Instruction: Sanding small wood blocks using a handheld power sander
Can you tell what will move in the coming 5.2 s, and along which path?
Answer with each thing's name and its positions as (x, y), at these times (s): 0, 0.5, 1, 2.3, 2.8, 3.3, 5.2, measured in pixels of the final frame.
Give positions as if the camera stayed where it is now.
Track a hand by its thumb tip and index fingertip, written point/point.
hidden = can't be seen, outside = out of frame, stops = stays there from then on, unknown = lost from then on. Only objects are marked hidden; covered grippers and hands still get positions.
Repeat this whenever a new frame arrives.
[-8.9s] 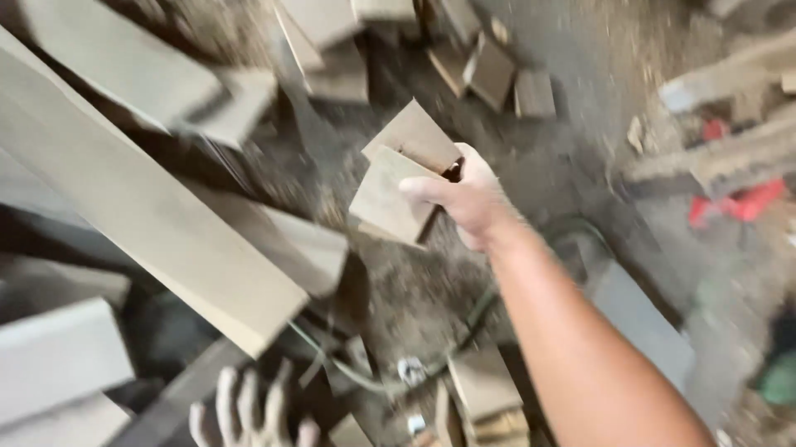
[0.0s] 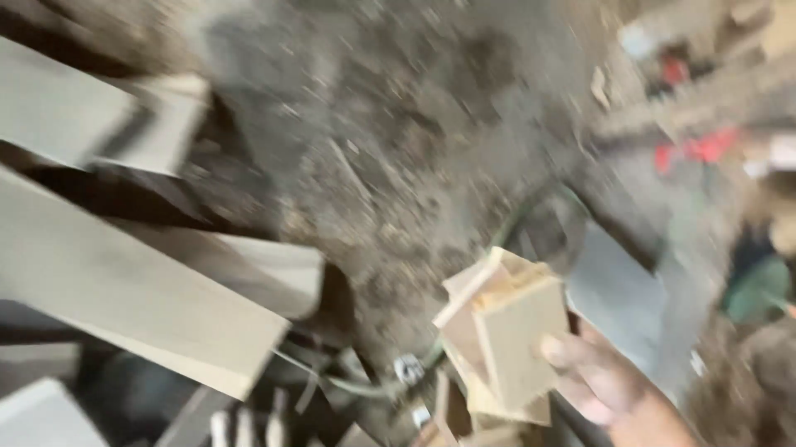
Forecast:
thick stack of square wood blocks: (502, 335) outside outside outside outside stops

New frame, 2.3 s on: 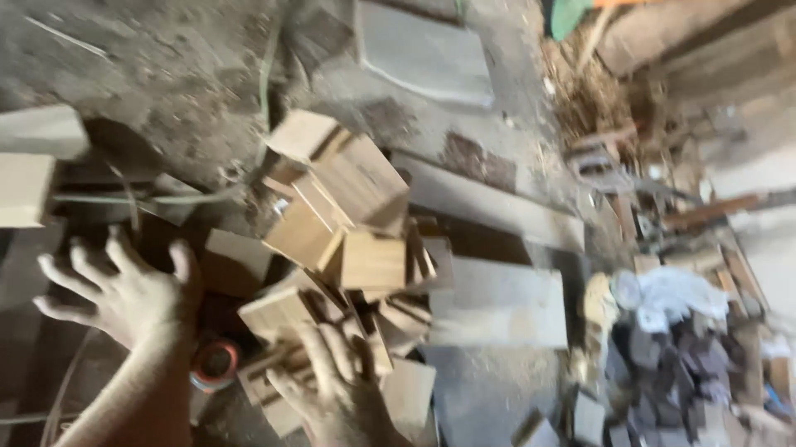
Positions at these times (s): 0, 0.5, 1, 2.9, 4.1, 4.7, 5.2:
thick stack of square wood blocks: (281, 382) (276, 409) stops
single square wood block: hidden hidden (539, 393) (563, 364) (563, 364) (554, 345) (571, 334)
beige handheld power sander: (597, 325) (597, 325) (597, 325) (547, 278) (569, 287) (573, 285) (539, 275)
left hand: (177, 247)/(113, 241) (191, 272)/(126, 251) (374, 377)/(387, 369) outside/(668, 387) (586, 395)/(564, 385) (520, 345)/(501, 304) (529, 330)/(531, 313)

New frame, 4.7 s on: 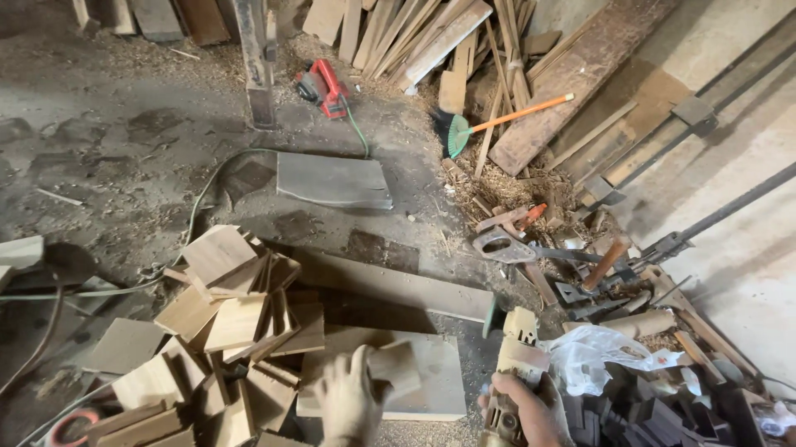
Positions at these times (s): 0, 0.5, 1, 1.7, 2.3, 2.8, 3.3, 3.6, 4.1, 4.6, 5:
single square wood block: (392, 370) (408, 360) (394, 361) (404, 358) (399, 358) (404, 360) (398, 359) (412, 351) (411, 350) (403, 355) (399, 360)
beige handheld power sander: (515, 363) (458, 347) (430, 354) (451, 345) (441, 351) (445, 344) (438, 349) (478, 334) (466, 337) (441, 347) (433, 349)
left hand: (390, 389)/(366, 350) (396, 373)/(398, 358) (399, 370)/(402, 364) (398, 370)/(401, 363) (398, 369)/(399, 362) (400, 368)/(400, 362) (399, 369)/(401, 365) (399, 370)/(399, 361) (405, 364)/(408, 352) (403, 366)/(406, 356) (400, 366)/(406, 365)
right hand: (497, 379)/(497, 371) (458, 398)/(476, 328) (438, 407)/(447, 339) (455, 395)/(469, 320) (449, 401)/(458, 327) (450, 393)/(461, 316) (446, 401)/(456, 324) (475, 379)/(492, 313) (468, 387)/(483, 315) (451, 400)/(453, 326) (446, 403)/(444, 327)

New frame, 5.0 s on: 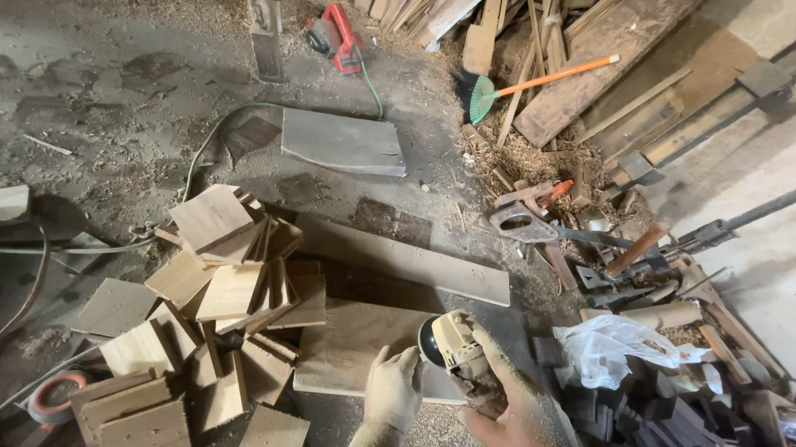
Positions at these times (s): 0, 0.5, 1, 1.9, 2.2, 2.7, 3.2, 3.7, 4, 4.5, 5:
single square wood block: (419, 360) (439, 350) (419, 361) (456, 319) (448, 330) (429, 356) (413, 363) (427, 358) (432, 351) (430, 350) (418, 359)
beige handheld power sander: (466, 358) (516, 341) (463, 356) (577, 340) (568, 347) (503, 358) (463, 366) (496, 359) (538, 352) (515, 352) (476, 357)
left hand: (417, 365)/(423, 364) (419, 365)/(421, 360) (416, 364)/(420, 359) (447, 336)/(450, 330) (435, 347)/(436, 338) (422, 371)/(422, 356) (417, 370)/(421, 360) (418, 371)/(417, 360) (418, 374)/(417, 366) (426, 368)/(423, 351) (417, 371)/(420, 357)
right hand: (475, 418)/(477, 331) (515, 390)/(529, 313) (472, 415)/(479, 326) (562, 388)/(601, 315) (553, 397)/(591, 322) (501, 411)/(522, 326) (469, 427)/(473, 344) (496, 408)/(515, 322) (529, 400)/(554, 322) (509, 401)/(538, 321) (480, 415)/(491, 333)

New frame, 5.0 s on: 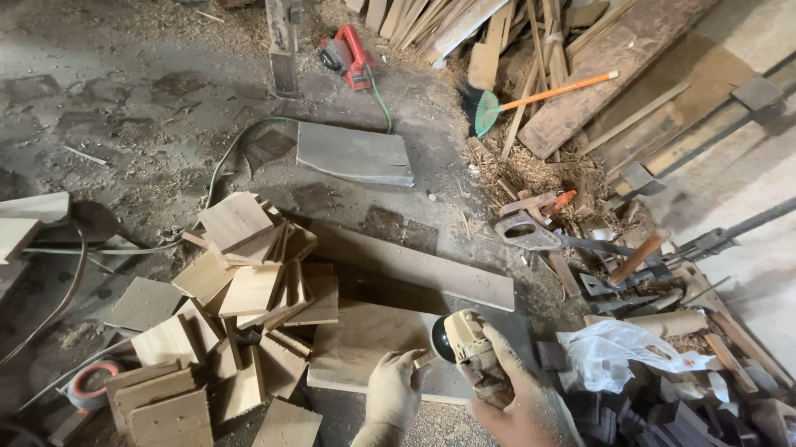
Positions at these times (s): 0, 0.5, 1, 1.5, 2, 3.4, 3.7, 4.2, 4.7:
single square wood block: (423, 360) (418, 365) (417, 364) (435, 353) (416, 370) (433, 349) (448, 355) stops
beige handheld power sander: (476, 355) (470, 359) (465, 358) (507, 342) (461, 369) (527, 360) (500, 352) (465, 347) (443, 352)
left hand: (422, 372)/(425, 358) (424, 368)/(423, 358) (418, 372)/(423, 361) (422, 370)/(423, 359) (419, 373)/(423, 357) (425, 380)/(419, 336) (433, 410)/(430, 372) (444, 441)/(440, 382) (448, 446)/(440, 391)
right hand: (481, 410)/(490, 332) (477, 412)/(485, 326) (470, 411)/(481, 327) (502, 390)/(525, 313) (466, 427)/(471, 346) (520, 406)/(545, 340) (493, 393)/(522, 325) (470, 394)/(476, 325) (445, 388)/(452, 324)

